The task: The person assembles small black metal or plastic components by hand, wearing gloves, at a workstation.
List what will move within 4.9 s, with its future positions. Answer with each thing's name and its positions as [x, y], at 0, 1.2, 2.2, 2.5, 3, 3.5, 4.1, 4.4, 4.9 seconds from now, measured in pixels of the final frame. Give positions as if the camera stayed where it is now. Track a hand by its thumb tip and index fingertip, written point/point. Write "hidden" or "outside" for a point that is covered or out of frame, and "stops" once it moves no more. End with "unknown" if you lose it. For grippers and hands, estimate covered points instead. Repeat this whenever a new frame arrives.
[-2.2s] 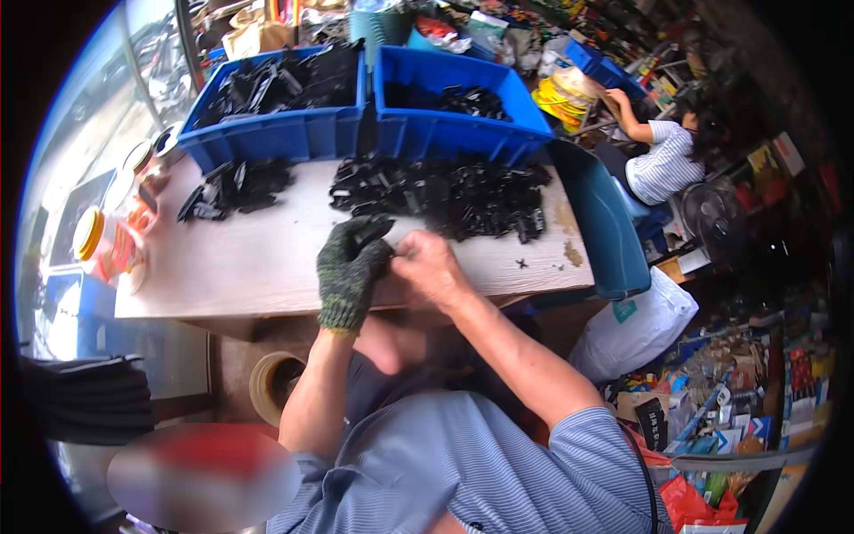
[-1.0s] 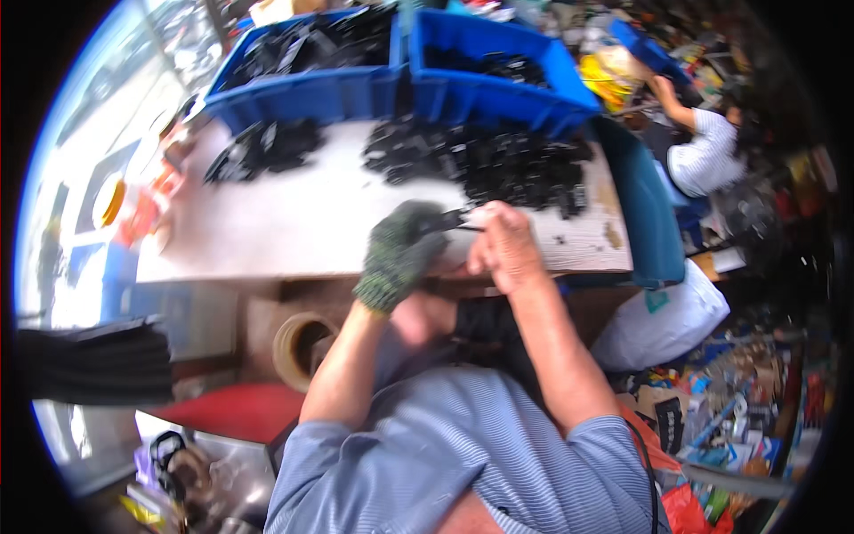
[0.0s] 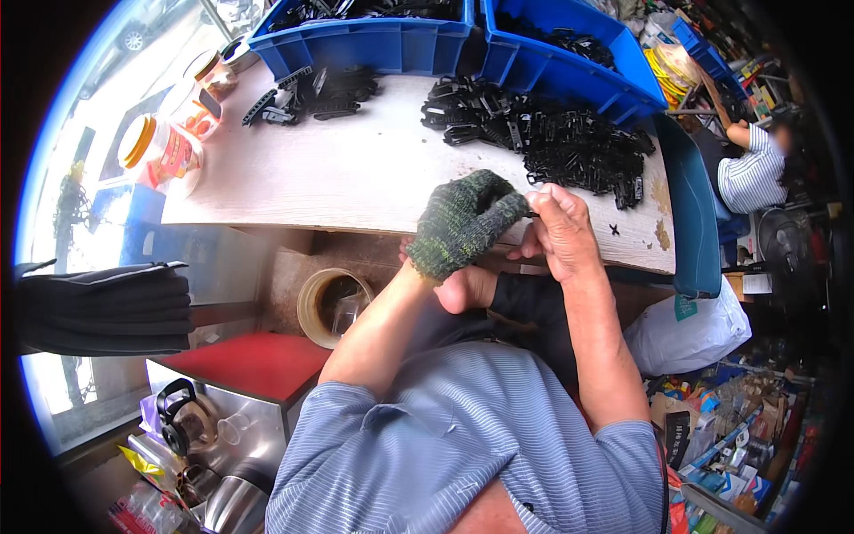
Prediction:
black plastic clip body: [528, 204] [686, 199] hidden hidden hidden hidden hidden hidden hidden
small black slotted insert: hidden hidden [621, 202] [584, 196] [564, 207] [554, 208] [556, 209] [564, 195] [544, 190]
black plastic clip body: hidden hidden hidden hidden hidden hidden [376, 125] [435, 146] [516, 195]
left hand: [514, 211]/[509, 196] [522, 214]/[523, 197] [537, 211]/[535, 193] [584, 211]/[577, 190] [555, 202]/[552, 193] [349, 121]/[345, 102] [380, 127]/[361, 124] [427, 166]/[423, 146] [527, 210]/[519, 188]
right hand: [533, 192]/[533, 210] [689, 199]/[675, 205] [630, 192]/[628, 202] [593, 199]/[591, 207] [575, 199]/[574, 207] [570, 198]/[571, 210] [573, 198]/[572, 212] [579, 189]/[575, 200] [559, 181]/[558, 192]

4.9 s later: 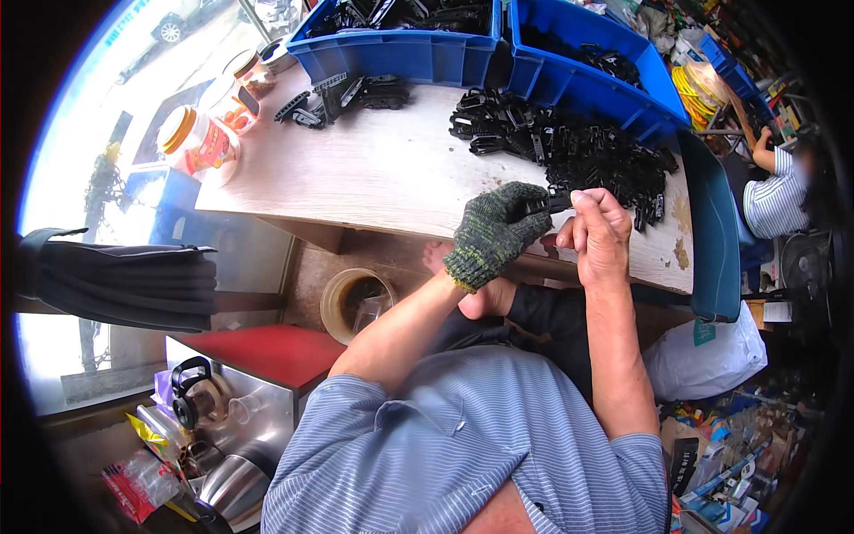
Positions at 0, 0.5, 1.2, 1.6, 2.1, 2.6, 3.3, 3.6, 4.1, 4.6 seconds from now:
black plastic clip body: [536, 206] [540, 207] [492, 183] [477, 171] [507, 171] [523, 198] [534, 198] [534, 210] [633, 208] hidden
black clip lever: hidden hidden [542, 156] [521, 157] [532, 179] [539, 189] [543, 190] hidden hidden hidden
left hand: [546, 221]/[540, 198] [553, 221]/[546, 199] [500, 196]/[488, 179] [488, 181]/[478, 165] [514, 182]/[505, 163] [526, 205]/[518, 184] [530, 203]/[523, 198] [525, 209]/[524, 205] [533, 218]/[533, 203] [536, 224]/[535, 204]
right hand: [577, 193]/[576, 204] [561, 200]/[565, 211] [528, 156]/[537, 150] [529, 153]/[533, 158] [527, 186]/[525, 190] [556, 180]/[548, 184] [547, 195]/[544, 200] [542, 204]/[539, 219] [661, 211]/[646, 251] [654, 217]/[652, 226]

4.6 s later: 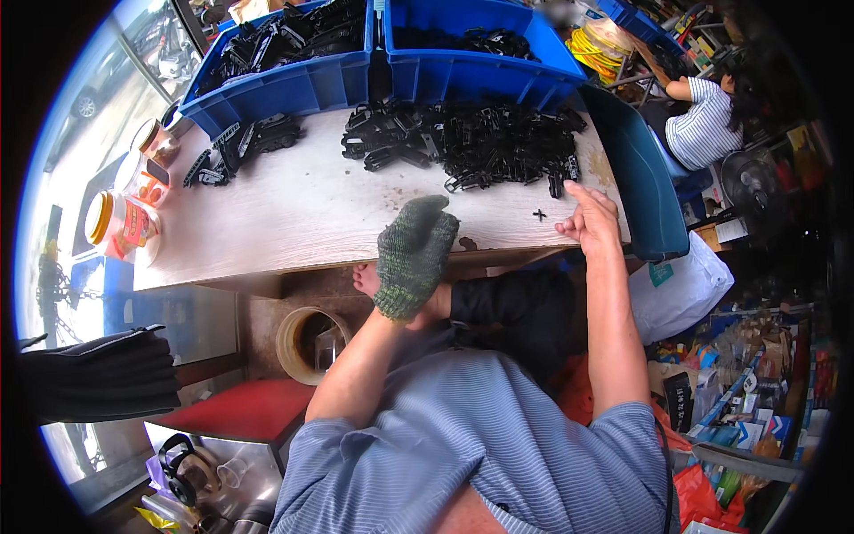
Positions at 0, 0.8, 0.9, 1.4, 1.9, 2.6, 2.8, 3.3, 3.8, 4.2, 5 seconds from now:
small black slotted insert: hidden [522, 204] [522, 204] [522, 204] [522, 204] [483, 215] [469, 210] [468, 219] [465, 223] [463, 221] [466, 199]
small black slotted insert: hidden [541, 186] [542, 197] [539, 206] [532, 207] [518, 208] stops
black plastic clip body: hidden hidden hidden hidden hidden hidden hidden hidden [324, 167] [315, 171] [404, 195]
left hand: [447, 222]/[442, 203] [471, 224]/[466, 207] [481, 225]/[474, 210] [487, 231]/[483, 214] [496, 221]/[494, 194] [468, 205]/[460, 196] [450, 198]/[440, 187] [309, 152]/[293, 141] [319, 181]/[321, 167] [321, 174]/[300, 186] [404, 212]/[391, 191]
right hand: [572, 180]/[572, 190] [565, 187]/[561, 195] [565, 187]/[561, 195] [546, 201]/[549, 202] [537, 205]/[536, 213] [491, 202]/[483, 214] [473, 210]/[471, 218] [478, 213]/[479, 223] [477, 215]/[478, 225] [477, 215]/[477, 225] [480, 191]/[480, 203]

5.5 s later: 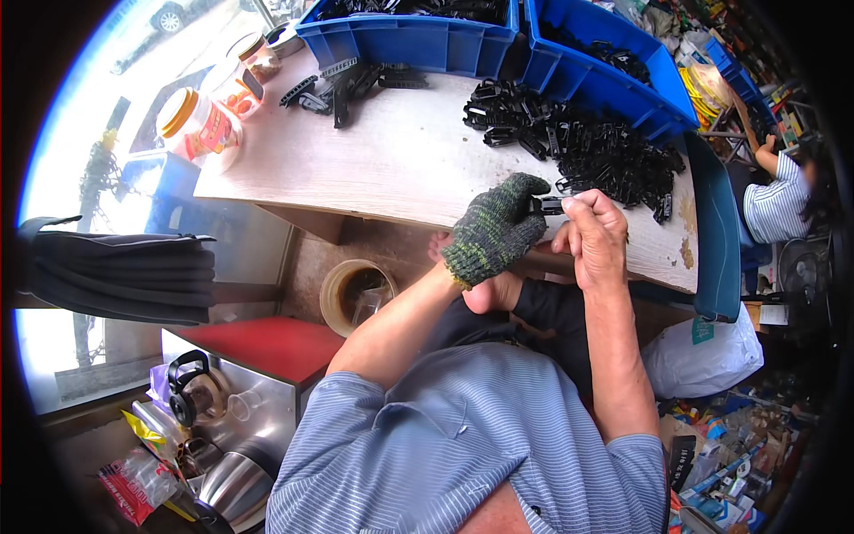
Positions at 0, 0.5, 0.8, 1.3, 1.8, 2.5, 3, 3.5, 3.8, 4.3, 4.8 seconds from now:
black plastic clip body: [532, 206] [542, 201] [494, 173] [474, 168] [486, 145] [506, 168] [520, 188] [537, 188] [535, 190] [558, 216] [704, 239]
black clip lever: hidden hidden hidden [526, 135] [516, 157] [538, 176] [536, 181] hidden hidden hidden hidden
left hand: [537, 221]/[538, 192] [546, 209]/[541, 193] [490, 181]/[485, 171] [482, 180]/[467, 161] [498, 157]/[482, 139] [513, 181]/[506, 160] [531, 201]/[525, 177] [534, 198]/[526, 183] [529, 194]/[525, 186] [550, 219]/[553, 208] [618, 255]/[613, 235]
right hand: [569, 199]/[569, 209] [558, 197]/[564, 207] [542, 163]/[547, 159] [511, 137]/[522, 130] [523, 153]/[526, 161] [553, 166]/[547, 174] [548, 173]/[548, 185] [545, 184]/[543, 188] [541, 188]/[540, 194] [566, 211]/[564, 229] [724, 247]/[704, 259]

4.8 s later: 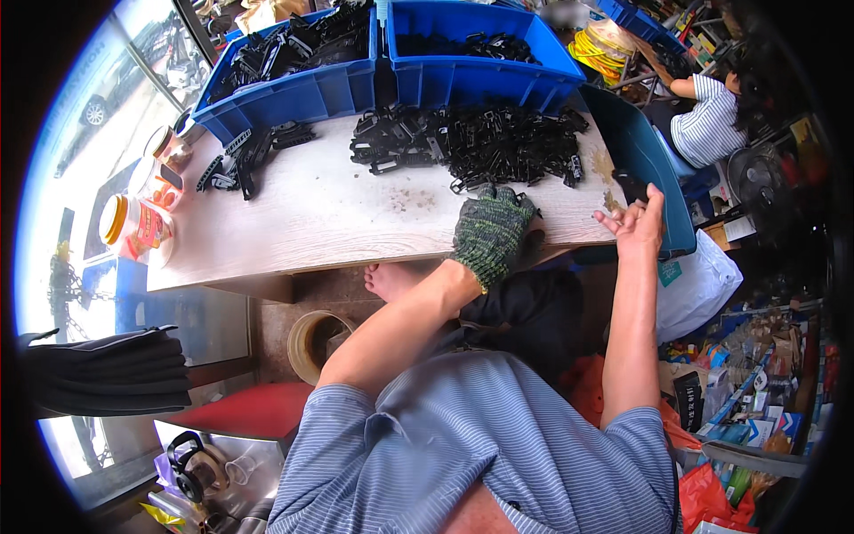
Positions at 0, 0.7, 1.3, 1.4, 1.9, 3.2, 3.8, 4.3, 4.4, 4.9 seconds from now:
small black slotted insert: [535, 211] [517, 208] [501, 206] [505, 206] [500, 208] [495, 209] [466, 202] [462, 207] [462, 209] hidden
black plastic clip body: hidden hidden hidden hidden [322, 147] [350, 181] [448, 210] [446, 214] [447, 217] [447, 207]
left hand: [536, 232]/[526, 215] [506, 225]/[497, 222] [475, 188]/[464, 178] [413, 160]/[400, 139] [313, 151]/[308, 151] [348, 197]/[339, 184] [447, 228]/[442, 201] [450, 229]/[444, 203] [451, 230]/[444, 204] [438, 213]/[432, 201]
right hand: [652, 185]/[635, 204] [524, 202]/[519, 204] [520, 201]/[518, 210] [520, 200]/[519, 211] [513, 198]/[514, 210] [510, 198]/[509, 210] [476, 190]/[479, 201] [473, 193]/[478, 205] [470, 196]/[476, 208] [458, 193]/[466, 196]

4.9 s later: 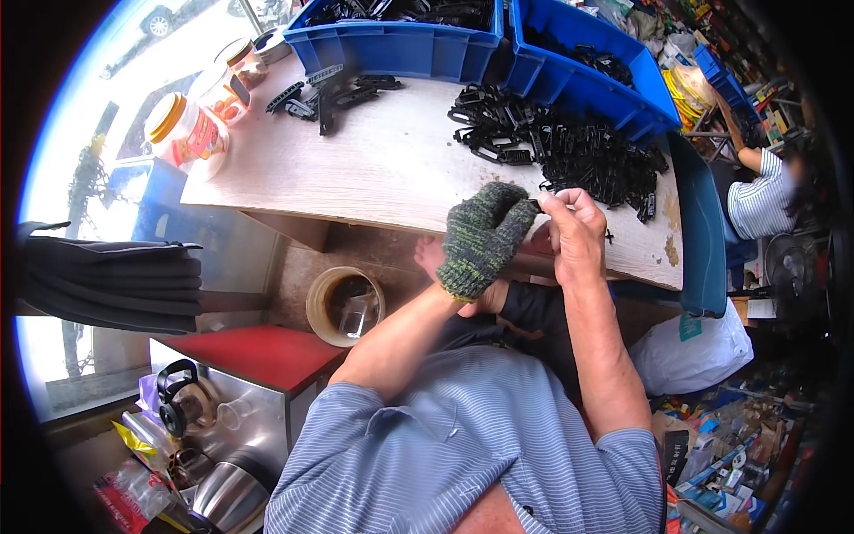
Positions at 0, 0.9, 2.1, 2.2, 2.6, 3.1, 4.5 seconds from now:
black plastic clip body: [532, 206] [479, 179] [494, 150] [490, 155] [505, 192] [516, 202] [683, 191]
black clip lever: hidden [536, 162] [518, 184] [517, 184] [527, 189] [527, 198] hidden
left hand: [525, 209]/[520, 195] [485, 190]/[474, 170] [504, 165]/[490, 143] [500, 171]/[489, 149] [513, 203]/[505, 176] [524, 212]/[519, 193] [555, 210]/[562, 190]
right hand: [546, 195]/[551, 201] [521, 164]/[523, 165] [520, 183]/[520, 196] [529, 180]/[529, 197] [544, 175]/[552, 197] [542, 190]/[546, 208] [682, 224]/[672, 229]

